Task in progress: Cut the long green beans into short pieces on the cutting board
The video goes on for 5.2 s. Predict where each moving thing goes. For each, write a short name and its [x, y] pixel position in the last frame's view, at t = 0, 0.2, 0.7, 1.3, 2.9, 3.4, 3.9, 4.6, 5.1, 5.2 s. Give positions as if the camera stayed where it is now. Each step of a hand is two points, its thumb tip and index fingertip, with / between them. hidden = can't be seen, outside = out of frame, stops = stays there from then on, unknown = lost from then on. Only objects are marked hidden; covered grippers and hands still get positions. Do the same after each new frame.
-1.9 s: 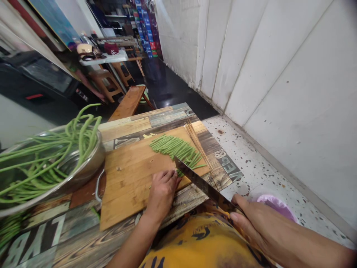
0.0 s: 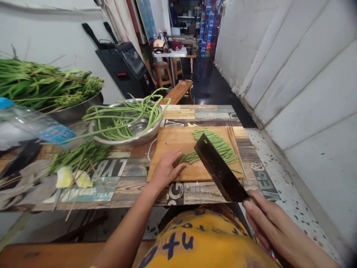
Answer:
dark cleaver with wooden handle: [224, 173] [218, 173] [209, 173] [210, 174] [230, 166] [196, 170] [187, 171] [214, 157] [200, 175] [198, 173]
small bunch of green beans: [189, 158] [186, 158] [181, 158] [183, 157] [196, 159] stops
single curved green bean piece: hidden hidden hidden hidden [170, 148] [167, 154] [169, 155] [173, 157] [172, 162] [172, 162]
left hand: [185, 164]/[184, 153] [184, 162]/[184, 155] [185, 163]/[184, 156] [184, 161]/[186, 160] [163, 140]/[165, 138] [167, 154]/[167, 157] [166, 156]/[168, 158] [166, 162]/[167, 164] [169, 160]/[169, 163] [169, 160]/[169, 164]
right hand: [242, 201]/[247, 216] [236, 199]/[238, 211] [225, 193]/[229, 205] [227, 193]/[229, 200] [246, 196]/[251, 214] [211, 190]/[215, 200] [200, 186]/[208, 196] [229, 174]/[235, 190] [215, 186]/[223, 199] [211, 183]/[219, 196]

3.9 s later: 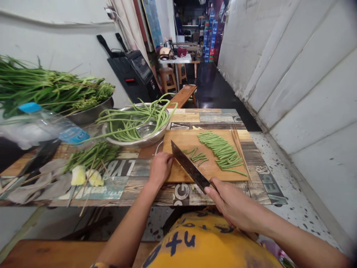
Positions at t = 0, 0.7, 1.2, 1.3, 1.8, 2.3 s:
dark cleaver with wooden handle: [194, 171] [220, 158] [207, 175] [205, 174] [213, 165] [235, 188]
small bunch of green beans: [196, 156] [196, 156] [196, 156] [196, 156] [196, 156] [203, 163]
single curved green bean piece: [176, 157] [179, 158] [178, 163] [178, 163] [185, 156] [185, 156]
left hand: [172, 158]/[174, 159] [172, 164]/[174, 166] [175, 162]/[175, 165] [175, 162]/[175, 165] [169, 166]/[170, 169] [194, 167]/[189, 160]
right hand: [207, 187]/[215, 196] [235, 175]/[241, 190] [222, 187]/[230, 200] [218, 184]/[226, 197] [230, 179]/[235, 196] [255, 204]/[260, 223]

